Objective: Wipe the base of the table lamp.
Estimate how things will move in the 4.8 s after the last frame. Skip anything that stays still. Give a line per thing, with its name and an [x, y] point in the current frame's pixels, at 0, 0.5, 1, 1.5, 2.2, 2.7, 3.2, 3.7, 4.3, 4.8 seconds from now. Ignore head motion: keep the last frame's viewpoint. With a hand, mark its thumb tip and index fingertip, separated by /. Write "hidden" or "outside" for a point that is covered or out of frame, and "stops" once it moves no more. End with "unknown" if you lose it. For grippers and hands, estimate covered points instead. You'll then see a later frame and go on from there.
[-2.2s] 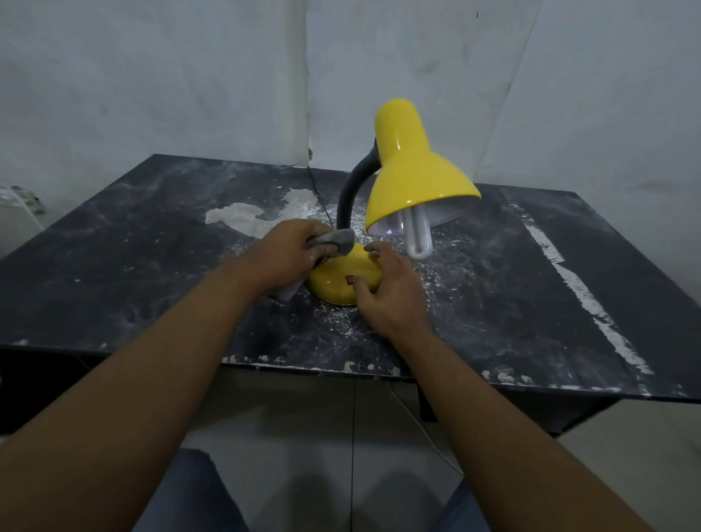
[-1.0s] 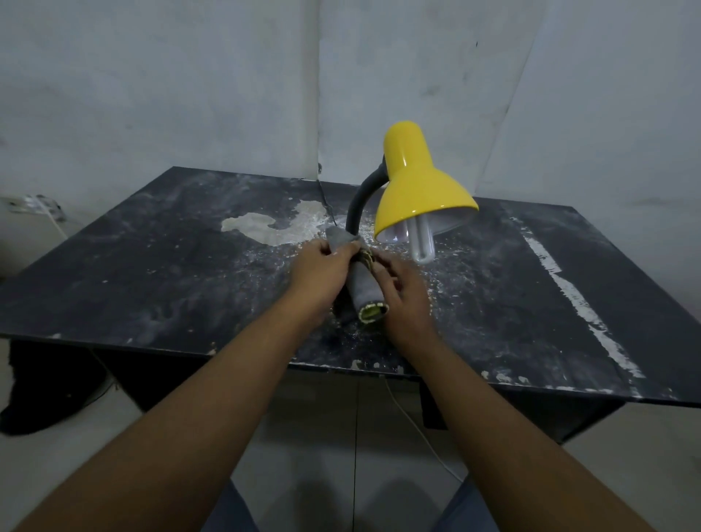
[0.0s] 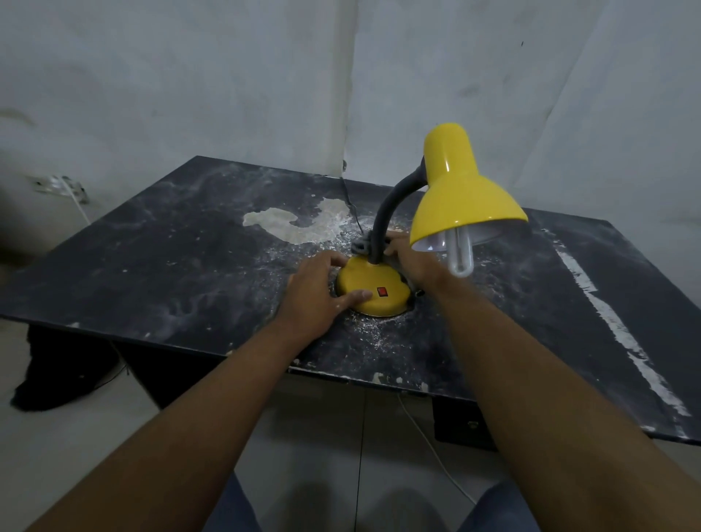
gray cleaning rag: [386, 250] [395, 253] [374, 282] [385, 310] [389, 276] [347, 280] [364, 265] [416, 263] [407, 274] [395, 283]
left hand: [371, 295]/[348, 265] [370, 294]/[348, 266] [340, 282]/[345, 269] [317, 290]/[337, 267] [318, 283]/[326, 261] [311, 282]/[323, 260] [332, 282]/[340, 259] [327, 286]/[338, 264] [326, 288]/[338, 267] [351, 272]/[357, 263]
right hand: [395, 250]/[386, 251] [382, 253]/[377, 248] [379, 287]/[381, 276] [401, 312]/[387, 296] [400, 280]/[393, 261] [356, 283]/[351, 270] [364, 263]/[365, 252] [416, 259]/[425, 274] [413, 268]/[417, 281] [406, 275]/[407, 273]

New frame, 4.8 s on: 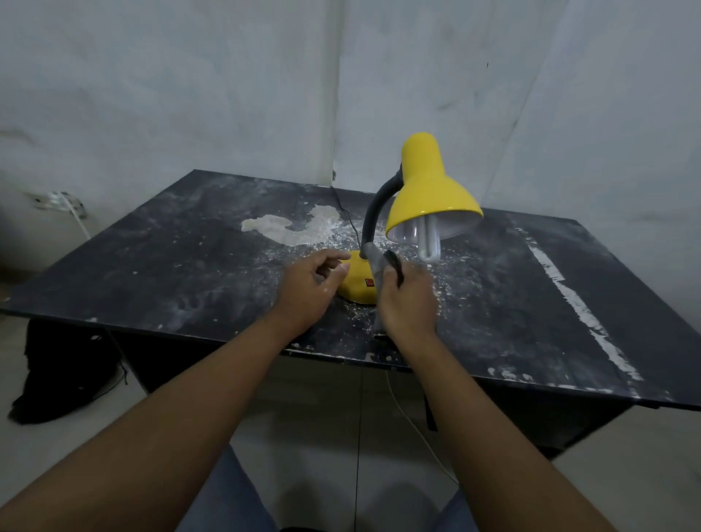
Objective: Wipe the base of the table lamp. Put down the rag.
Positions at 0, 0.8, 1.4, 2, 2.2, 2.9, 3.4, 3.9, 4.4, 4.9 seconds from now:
gray cleaning rag: [382, 274] [335, 242] [337, 250] [335, 282] [358, 287] [381, 253] [367, 275] [428, 287] [442, 308] [445, 317]
left hand: [343, 265]/[348, 257] [342, 243]/[338, 233] [332, 247]/[332, 258] [341, 270]/[337, 289] [349, 262]/[371, 262] [345, 298]/[350, 276] [325, 291]/[338, 269] [324, 293]/[341, 277] [428, 278]/[421, 274] [439, 294]/[426, 285]
right hand: [392, 266]/[392, 265] [368, 291]/[371, 273] [368, 292]/[370, 276] [377, 279]/[378, 268] [363, 264]/[355, 264] [392, 255]/[390, 251] [378, 289]/[363, 270] [443, 297]/[423, 272] [451, 281]/[434, 284] [462, 279]/[444, 290]

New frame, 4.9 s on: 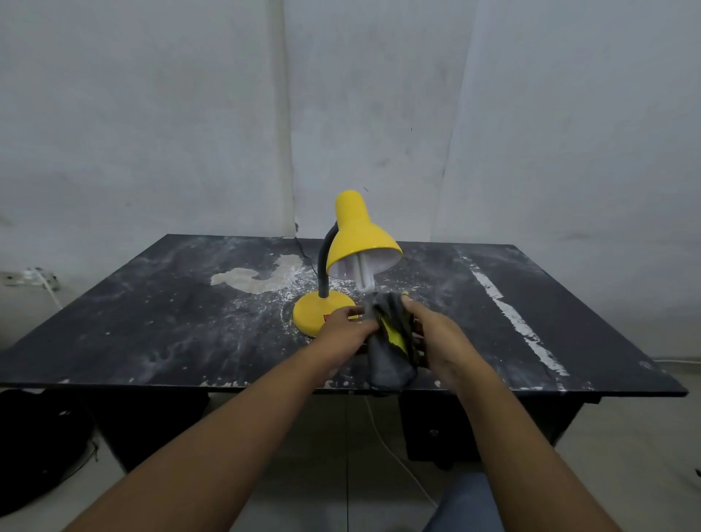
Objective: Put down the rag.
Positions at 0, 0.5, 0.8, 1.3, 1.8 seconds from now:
gray cleaning rag: [390, 339] [394, 338] [400, 336] [410, 324] [407, 328]
left hand: [383, 319]/[374, 314] [385, 315]/[365, 309] [386, 323]/[391, 310] [400, 334]/[394, 291] [398, 336]/[394, 319]
right hand: [396, 304]/[385, 315] [420, 311]/[427, 307] [410, 331]/[409, 303] [424, 336]/[429, 298] [428, 329]/[416, 316]

